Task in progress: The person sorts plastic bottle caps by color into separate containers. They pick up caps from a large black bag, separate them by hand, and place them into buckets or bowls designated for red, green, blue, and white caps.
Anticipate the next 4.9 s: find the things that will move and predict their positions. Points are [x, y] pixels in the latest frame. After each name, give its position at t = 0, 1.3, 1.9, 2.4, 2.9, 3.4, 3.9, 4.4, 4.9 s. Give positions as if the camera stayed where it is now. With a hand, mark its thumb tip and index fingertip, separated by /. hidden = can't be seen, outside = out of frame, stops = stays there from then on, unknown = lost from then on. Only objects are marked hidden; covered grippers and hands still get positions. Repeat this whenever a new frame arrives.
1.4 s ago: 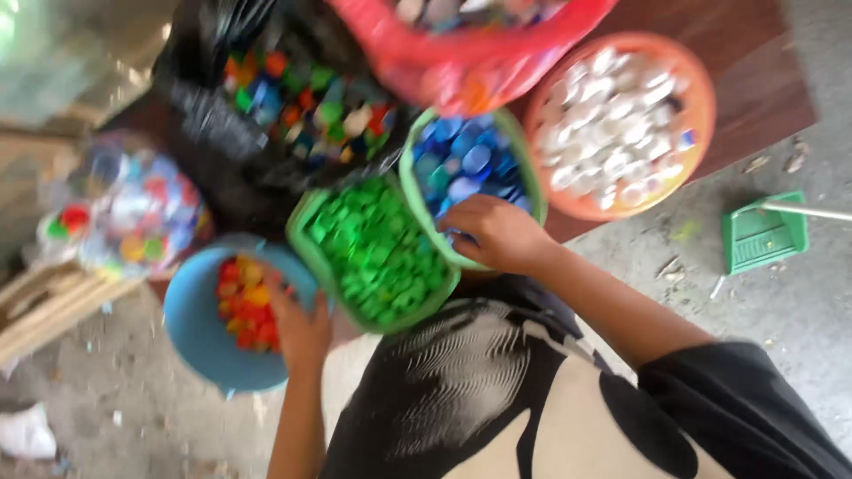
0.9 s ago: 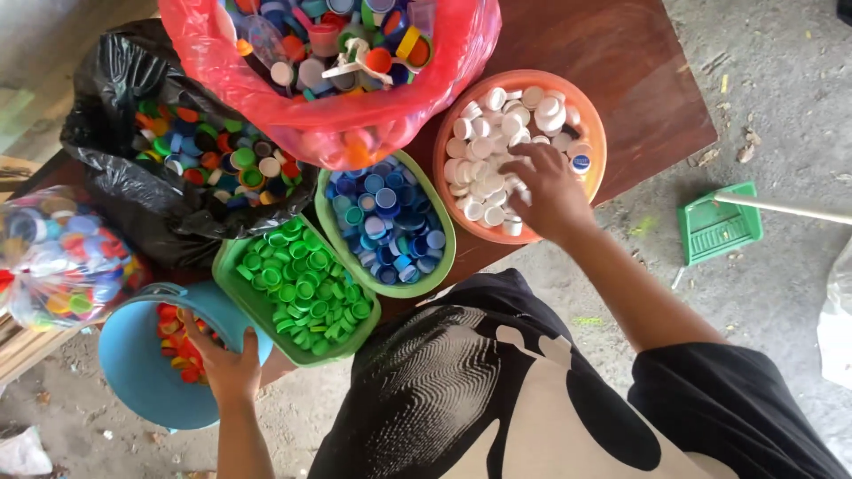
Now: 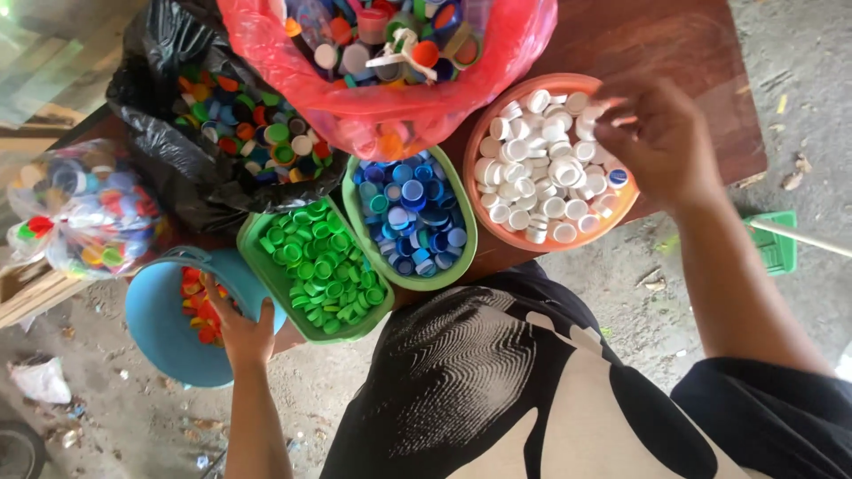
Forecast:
handful of white bottle caps: hidden [580, 113] [566, 168] [583, 162] hidden hidden hidden hidden hidden
right hand: [599, 134]/[608, 86] [596, 138]/[597, 89] [556, 173]/[562, 154] [566, 173]/[571, 151] [576, 151]/[576, 138] [546, 168]/[545, 154] [553, 175]/[551, 170] [515, 172]/[506, 139] [547, 157]/[561, 154]

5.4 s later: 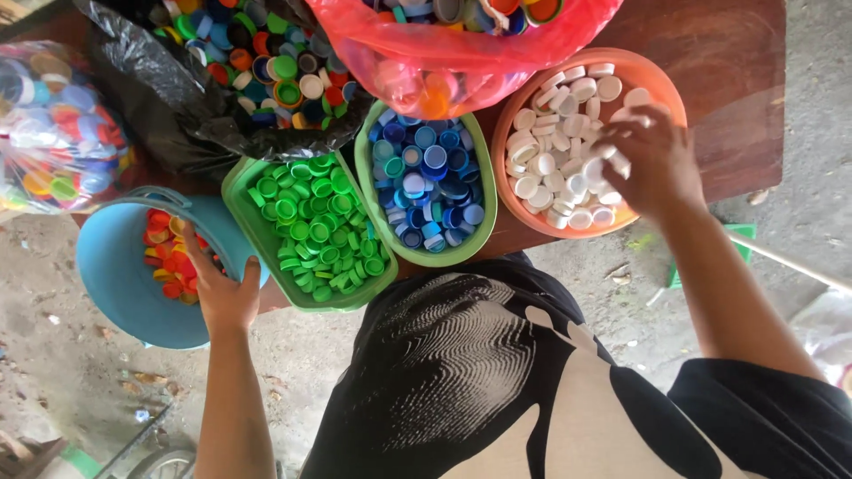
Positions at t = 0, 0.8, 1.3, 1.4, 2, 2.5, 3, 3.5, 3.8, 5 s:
handful of mixed bottle caps: hidden hidden hidden hidden hidden hidden hidden [251, 66] [223, 79] [279, 274]
left hand: [252, 262]/[183, 224] [265, 270]/[192, 233] [244, 280]/[175, 243] [245, 281]/[181, 243] [242, 284]/[184, 243] [243, 287]/[186, 248] [243, 287]/[182, 247] [234, 292]/[174, 253] [184, 292]/[149, 258] [244, 258]/[269, 241]
right hand: [598, 175]/[593, 159] [474, 242]/[460, 229] [307, 143]/[259, 97] [312, 135]/[281, 82] [283, 128]/[277, 84] [227, 86]/[185, 18] [256, 99]/[228, 67] [266, 94]/[240, 59] [218, 109]/[221, 79] [230, 300]/[207, 271]

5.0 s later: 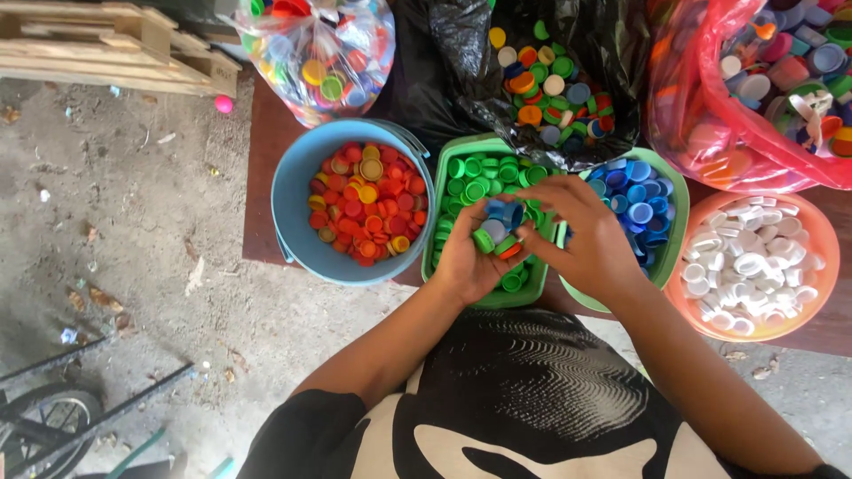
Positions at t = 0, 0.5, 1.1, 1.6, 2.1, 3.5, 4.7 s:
handful of mixed bottle caps: [499, 230] [545, 257] [583, 267] [597, 274] [596, 273] [586, 278] [551, 286]
red-orange bottle cap: [511, 251] [551, 276] [587, 287] [599, 290] [597, 289] [588, 291] [542, 297]
teal-blue bottle cap: hidden hidden [595, 248] [624, 252] [660, 256] hidden hidden
left hand: [477, 201]/[506, 198] [533, 229]/[554, 224] [578, 244]/[604, 244] [595, 247]/[625, 237] [592, 245]/[621, 238] [588, 250]/[620, 237] [557, 258]/[587, 261]
right hand: [524, 230]/[525, 195] [577, 268]/[568, 232] [645, 267]/[626, 236] [676, 261]/[660, 237] [669, 278]/[649, 247] [658, 262]/[651, 240] [591, 280]/[590, 264]

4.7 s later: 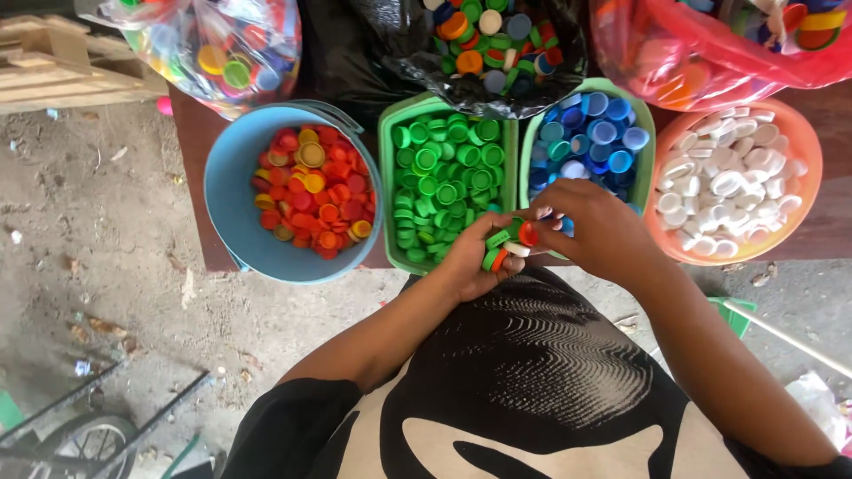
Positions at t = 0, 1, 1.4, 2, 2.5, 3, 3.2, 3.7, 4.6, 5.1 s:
handful of mixed bottle caps: [506, 247] [454, 246] [487, 240] [451, 243] hidden hidden hidden hidden hidden hidden
red-orange bottle cap: [499, 261] [451, 256] [482, 254] [455, 244] [457, 192] [528, 199] [491, 203] hidden hidden hidden
off-white bottle cap: [516, 249] [458, 248] [634, 218] hidden hidden hidden hidden hidden hidden hidden
left hand: [506, 217]/[539, 213] [466, 211]/[482, 217] [498, 221]/[535, 223] [451, 190]/[478, 199] [452, 206]/[483, 191] [457, 201]/[485, 194] [462, 205]/[486, 208] [435, 208]/[460, 188] [386, 185]/[401, 161] [385, 189]/[399, 162]
right hand: [537, 234]/[534, 217] [455, 252]/[458, 234] [635, 236]/[653, 225] [508, 238]/[509, 214] [449, 241]/[444, 217] [516, 206]/[524, 191] [495, 207]/[499, 184] [515, 119]/[512, 105] [463, 79]/[458, 15] [465, 76]/[448, 24]

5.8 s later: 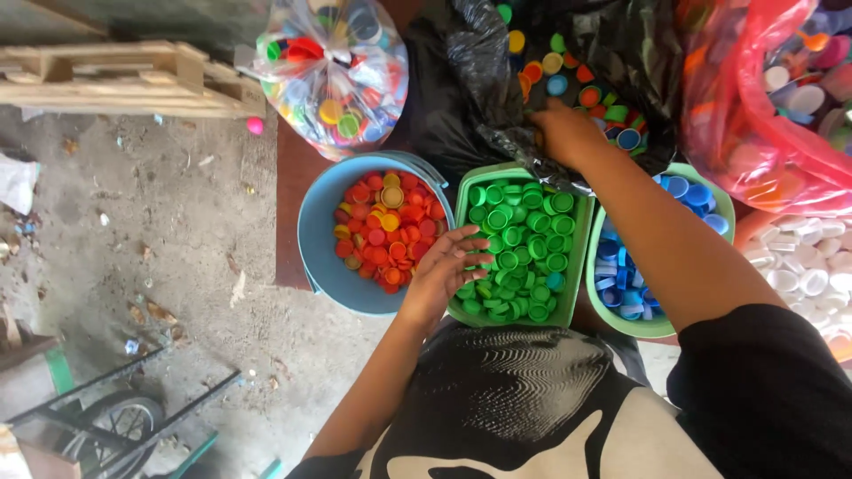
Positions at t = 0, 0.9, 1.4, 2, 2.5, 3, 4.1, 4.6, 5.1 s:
handful of mixed bottle caps: hidden [496, 253] [473, 275] [481, 263] [480, 264] [482, 269] [495, 280] [490, 278] [486, 277]
large orange bottle cap: hidden [514, 260] [499, 278] [496, 282] [511, 309] [568, 260] [335, 238] stops
left hand: [462, 253]/[477, 230] [469, 218]/[515, 210] [461, 228]/[483, 229] [467, 236]/[492, 223] [464, 239]/[489, 228] [466, 248]/[487, 240] [478, 252]/[508, 245] [470, 254]/[497, 248] [471, 254]/[493, 251]
right hand: [541, 141]/[530, 122] [480, 280]/[483, 262] [456, 301]/[454, 278] [493, 320]/[496, 292] [505, 337]/[498, 321] [585, 277]/[572, 244] [489, 306]/[491, 293] [498, 297]/[495, 266] [479, 323]/[471, 303]

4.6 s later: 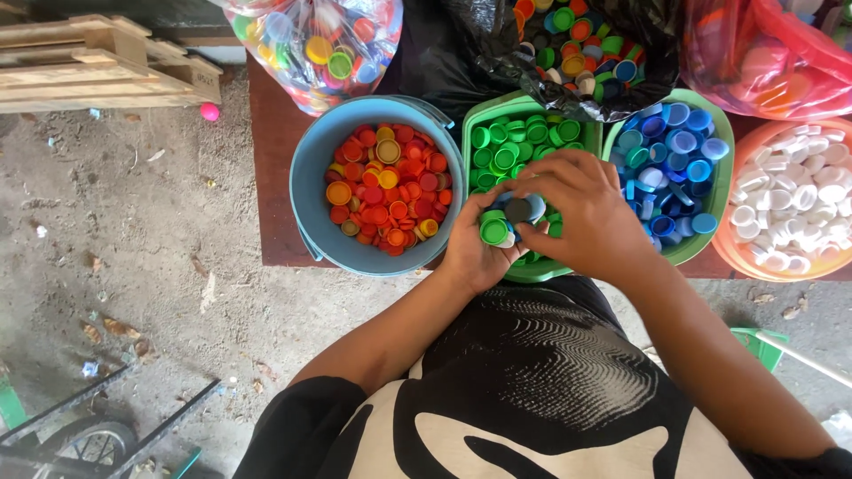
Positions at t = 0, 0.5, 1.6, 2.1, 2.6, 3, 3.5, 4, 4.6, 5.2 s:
handful of mixed bottle caps: [510, 218] [503, 220] [502, 223] [506, 222] [503, 223] [504, 225] [507, 225] [519, 225] [538, 236] [599, 241]
green bottle cap: hidden hidden [524, 213] [529, 213] [550, 196] hidden hidden hidden hidden hidden
white bottle cap: hidden hidden hidden hidden hidden [515, 217] [523, 216] [534, 214] [553, 220] hidden
left hand: [488, 195]/[515, 186] [487, 197]/[508, 192] [487, 199]/[510, 191] [489, 199]/[514, 192] [491, 198]/[518, 191] [493, 200]/[521, 192] [499, 199]/[528, 191] [513, 197]/[541, 192] [538, 213]/[562, 200] [602, 218]/[630, 213]
right hand: [527, 228]/[524, 193] [511, 256]/[503, 233] [607, 206]/[601, 190] [538, 233]/[534, 196] [552, 225]/[557, 179] [533, 217]/[526, 194] [549, 211]/[545, 188] [546, 217]/[545, 208] [564, 230]/[563, 222] [785, 241]/[819, 231]

